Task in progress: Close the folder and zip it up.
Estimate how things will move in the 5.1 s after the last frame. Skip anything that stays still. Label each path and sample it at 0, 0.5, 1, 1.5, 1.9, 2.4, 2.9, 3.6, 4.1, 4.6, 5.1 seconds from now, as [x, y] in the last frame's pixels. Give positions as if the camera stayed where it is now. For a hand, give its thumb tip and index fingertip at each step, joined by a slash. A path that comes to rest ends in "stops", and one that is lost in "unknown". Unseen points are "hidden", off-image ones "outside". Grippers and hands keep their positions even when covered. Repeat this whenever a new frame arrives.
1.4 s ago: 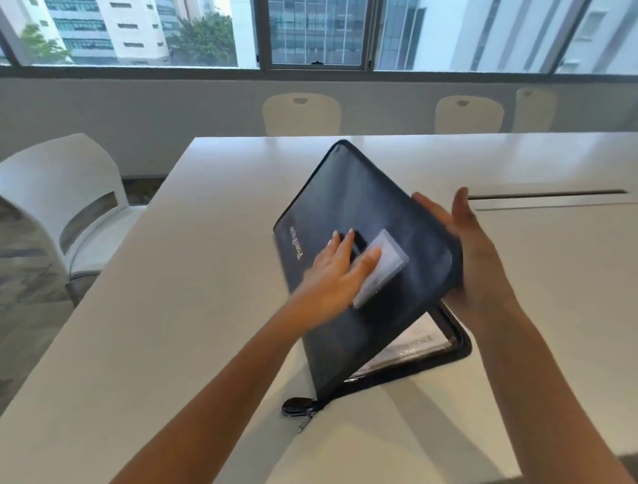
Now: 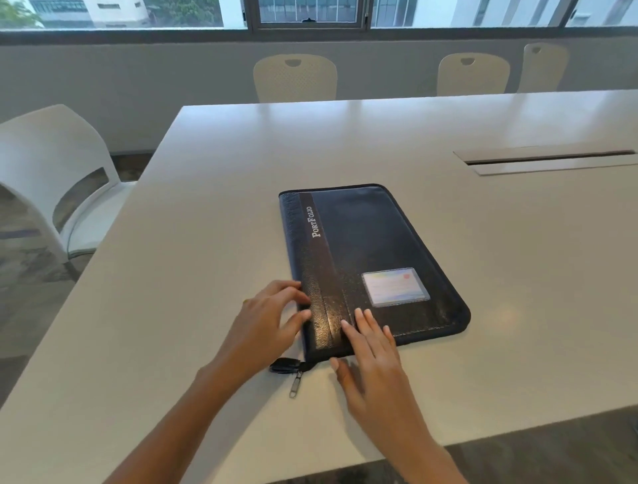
black zippered portfolio folder: [364, 263] [357, 264] [357, 265] [359, 266] [362, 266] [363, 264] [365, 262] [359, 267] [355, 267] [354, 269] [351, 273]
left hand: [309, 317]/[310, 309] [293, 369]/[300, 370] [285, 363]/[288, 367] [267, 364]/[272, 365] [310, 330]/[302, 322] [452, 284]/[451, 280] [455, 276]/[445, 279] [442, 243]/[434, 240] [372, 189]/[354, 183] [367, 191]/[355, 180] [371, 189]/[359, 176]
right hand: [329, 361]/[338, 325] [283, 388]/[306, 385] [316, 373]/[320, 387] [427, 348]/[431, 359] [463, 341]/[461, 339] [463, 340]/[464, 341] [468, 310]/[477, 312] [427, 237]/[430, 239] [421, 240]/[420, 244] [410, 222]/[413, 223] [392, 186]/[391, 186]

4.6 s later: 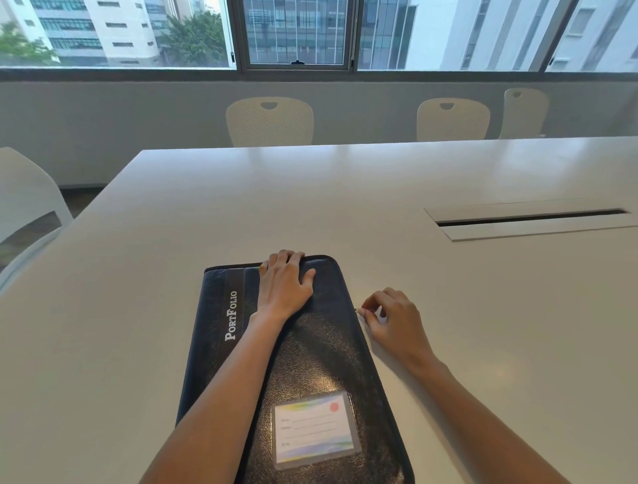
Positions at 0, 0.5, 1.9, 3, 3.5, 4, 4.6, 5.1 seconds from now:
black zippered portfolio folder: [292, 367] [291, 368] [288, 366] [296, 373] [290, 375] [247, 365] [117, 360] [105, 366]
left hand: [311, 268]/[300, 252] [315, 266]/[303, 248] [246, 294]/[203, 277] [219, 332]/[191, 328] [202, 349]/[185, 353] [149, 356]/[140, 358] [14, 355]/[12, 351] [12, 358]/[3, 360]
right hand: [360, 309]/[364, 311] [345, 259]/[343, 258] [242, 252]/[247, 254] [341, 309]/[354, 312] [356, 333]/[367, 346] [319, 336]/[325, 334] [202, 336]/[209, 335] [189, 336]/[190, 340]

